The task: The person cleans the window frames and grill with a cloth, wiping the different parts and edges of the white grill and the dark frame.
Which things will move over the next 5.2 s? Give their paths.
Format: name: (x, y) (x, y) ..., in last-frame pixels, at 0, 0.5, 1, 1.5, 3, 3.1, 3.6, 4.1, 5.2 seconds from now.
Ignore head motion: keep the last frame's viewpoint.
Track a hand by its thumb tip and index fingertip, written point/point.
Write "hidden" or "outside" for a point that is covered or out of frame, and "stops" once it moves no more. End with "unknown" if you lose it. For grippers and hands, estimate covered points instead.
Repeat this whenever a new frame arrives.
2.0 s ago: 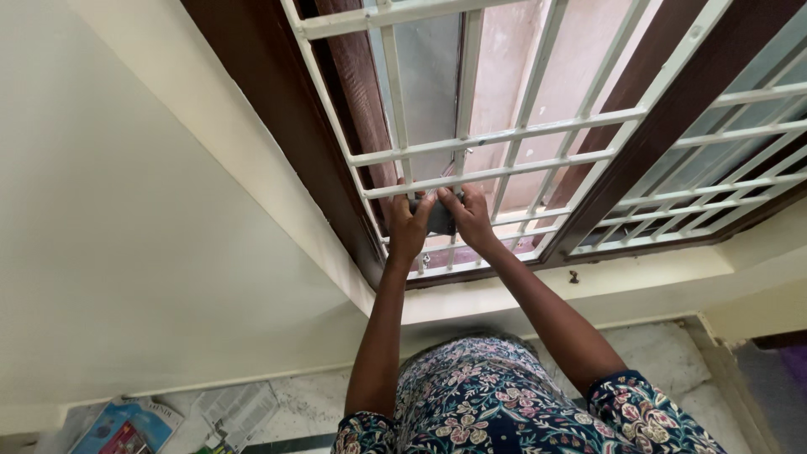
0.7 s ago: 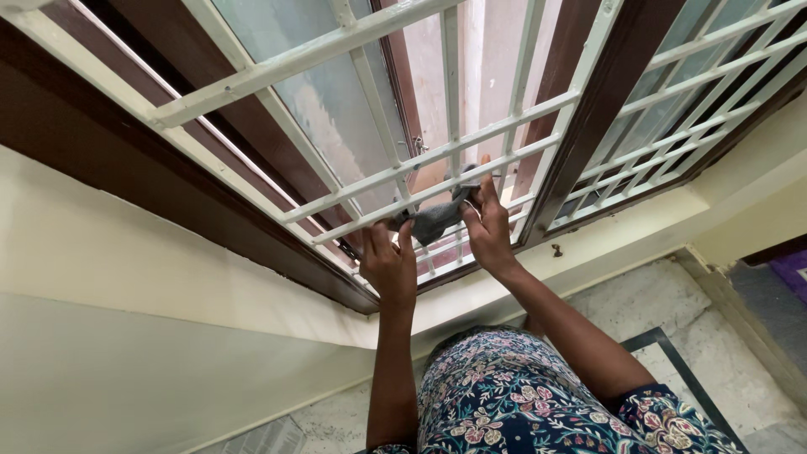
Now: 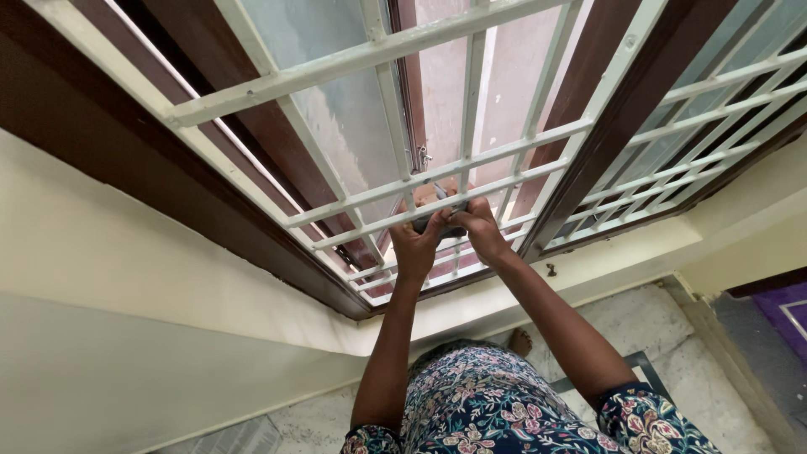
grey cleaning cloth: (444, 219) (448, 229) (443, 239) (448, 228) (455, 235) (454, 238) (477, 240) (485, 213) (467, 230)
left hand: (444, 209)/(442, 202) (449, 229)/(436, 218) (437, 219)/(434, 213) (445, 215)/(439, 211) (442, 229)/(428, 216) (440, 233)/(425, 214) (450, 249)/(447, 241) (471, 215)/(447, 188) (447, 218)/(448, 209)
right hand: (451, 217)/(444, 207) (455, 225)/(455, 214) (446, 217)/(445, 213) (451, 213)/(455, 203) (467, 222)/(476, 206) (471, 223)/(480, 214) (506, 233)/(515, 231) (501, 208)/(508, 180) (474, 207)/(470, 199)

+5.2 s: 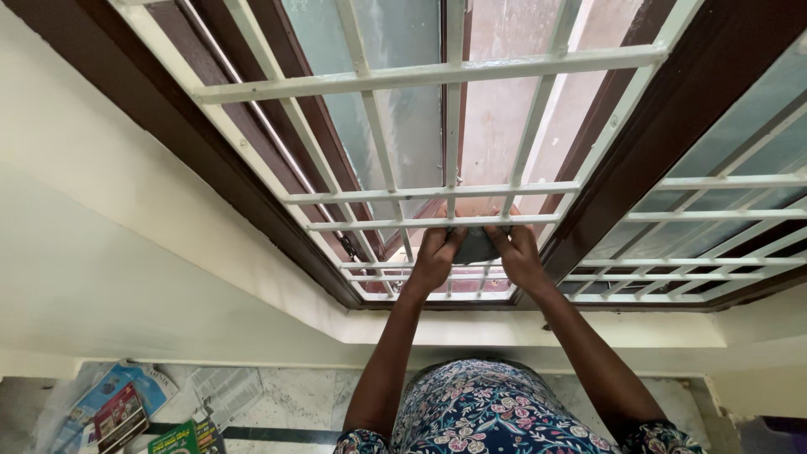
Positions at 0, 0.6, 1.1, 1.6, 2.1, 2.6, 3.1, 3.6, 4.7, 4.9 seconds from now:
grey cleaning cloth: (475, 245) (479, 243) (475, 251) (470, 255) (465, 263) (595, 264) (629, 250) (608, 245) (619, 246) (611, 246)
left hand: (460, 228)/(465, 221) (467, 224)/(469, 221) (467, 235)/(463, 229) (460, 237)/(458, 232) (452, 266)/(438, 269) (562, 284)/(566, 276) (582, 263)/(589, 252) (593, 239)/(588, 205) (612, 225)/(604, 224) (610, 231)/(601, 213)
right hand: (488, 226)/(488, 218) (490, 228)/(494, 218) (485, 237)/(494, 229) (479, 240)/(487, 229) (483, 257)/(494, 241) (614, 269)/(633, 265) (663, 250)/(685, 248) (640, 239)/(650, 221) (645, 215)/(644, 207) (638, 225)/(639, 218)

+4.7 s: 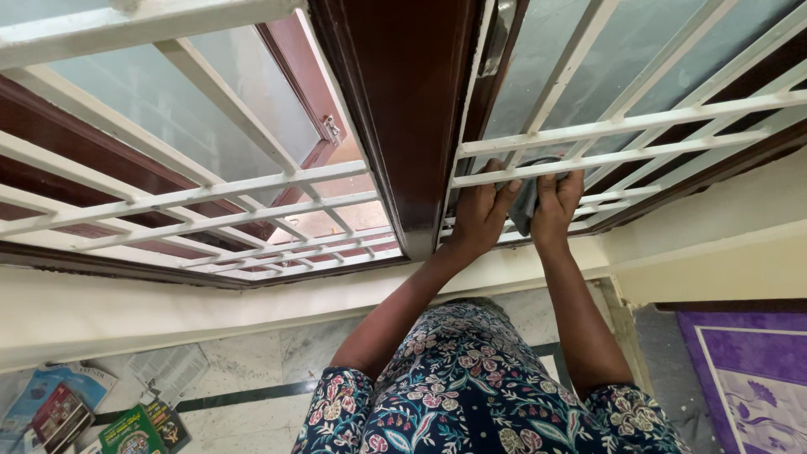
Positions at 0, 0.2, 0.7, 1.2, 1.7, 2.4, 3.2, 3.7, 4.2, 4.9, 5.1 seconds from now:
grey cleaning cloth: (525, 202) (517, 203) (555, 205) (466, 163) (677, 176) (479, 184) (483, 252) (484, 255) (469, 226) (461, 139) (452, 124)
left hand: (515, 183)/(510, 180) (513, 190)/(505, 170) (520, 234)/(507, 224) (414, 223)/(389, 214) (363, 197)/(332, 172) (426, 210)/(385, 179) (426, 226)/(394, 192) (438, 241)/(438, 243) (458, 221)/(457, 215) (329, 168)/(315, 158) (319, 153)/(305, 138)
right hand: (548, 167)/(548, 158) (542, 179)/(544, 169) (582, 208)/(606, 206) (446, 174)/(499, 129) (739, 143)/outside (491, 186)/(504, 159) (519, 225)/(520, 215) (530, 219)/(525, 213) (457, 252)/(461, 247) (475, 127)/(500, 124) (461, 135)/(491, 117)

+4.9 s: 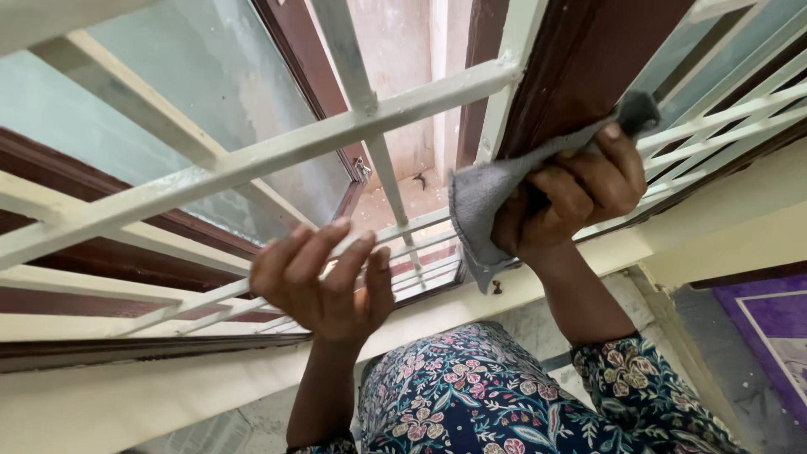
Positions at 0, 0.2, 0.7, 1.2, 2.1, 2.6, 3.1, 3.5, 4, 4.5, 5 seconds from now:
grey cleaning cloth: (504, 189) (493, 177) (473, 269) (542, 212) (708, 43) outside (343, 11) (598, 232) (315, 272) (320, 253) (482, 214)
left hand: (381, 248)/(364, 241) (362, 231)/(345, 218) (358, 228)/(355, 216) (431, 213)/(422, 193) (279, 254)/(226, 215) (266, 246)/(207, 216) (269, 255)/(220, 225) (277, 256)/(223, 230) (296, 371)/(253, 349) (347, 285)/(275, 257) (514, 247)/(499, 208)
right hand: (517, 176)/(543, 168) (503, 185)/(534, 165) (441, 267)/(460, 244) (523, 195)/(556, 170) (618, 39)/outside (120, 46)/outside (206, 95)/outside (533, 200)/(616, 153) (250, 317)/(214, 292) (324, 275)/(299, 256) (443, 231)/(461, 214)

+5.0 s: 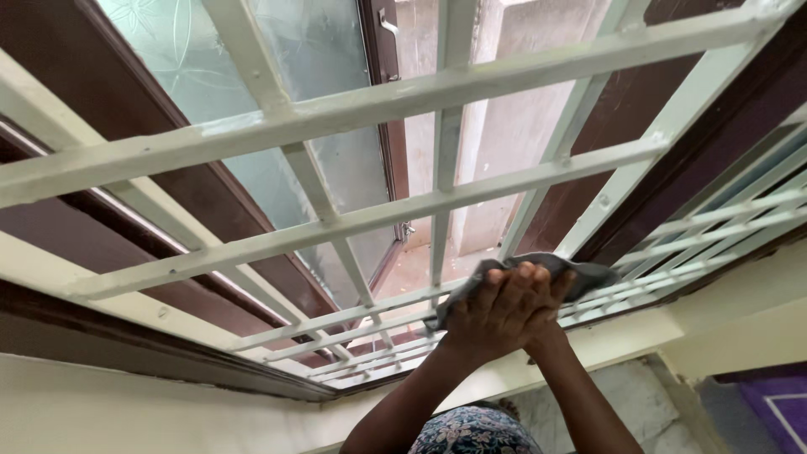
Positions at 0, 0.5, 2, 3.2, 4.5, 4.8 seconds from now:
grey cleaning cloth: (520, 277) (512, 268) (430, 306) (406, 306) (375, 322) (418, 326)
left hand: (551, 311)/(539, 272) (561, 343)/(536, 265) (430, 314)/(423, 306) (422, 343)/(409, 305) (374, 335)/(375, 332) (422, 334)/(426, 330)
right hand: (479, 293)/(499, 276) (498, 295)/(514, 268) (429, 318)/(433, 303) (418, 327)/(423, 306) (391, 333)/(387, 328) (438, 334)/(437, 332)

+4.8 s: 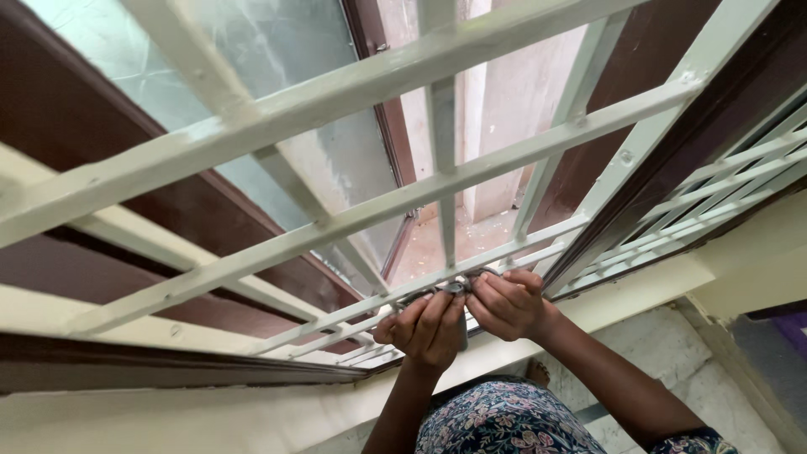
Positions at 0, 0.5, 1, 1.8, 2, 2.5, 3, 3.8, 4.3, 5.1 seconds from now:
grey cleaning cloth: (451, 293) (533, 282) (519, 275) (414, 308) (392, 325) (361, 326) (415, 323) (535, 267) (505, 292) (386, 350)
left hand: (457, 300)/(460, 296) (528, 286)/(531, 282) (499, 289)/(506, 282) (376, 323)/(384, 307) (358, 342)/(363, 336) (333, 338)/(335, 319) (398, 330)/(403, 312) (542, 273)/(554, 258) (531, 294)/(539, 279) (365, 367)/(368, 354)
right hand: (472, 299)/(470, 297) (540, 289)/(538, 291) (521, 274)/(529, 265) (434, 294)/(429, 283) (409, 324)/(412, 328) (357, 323)/(350, 321) (424, 323)/(417, 309) (544, 290)/(551, 264) (536, 283)/(536, 275) (413, 345)/(399, 330)

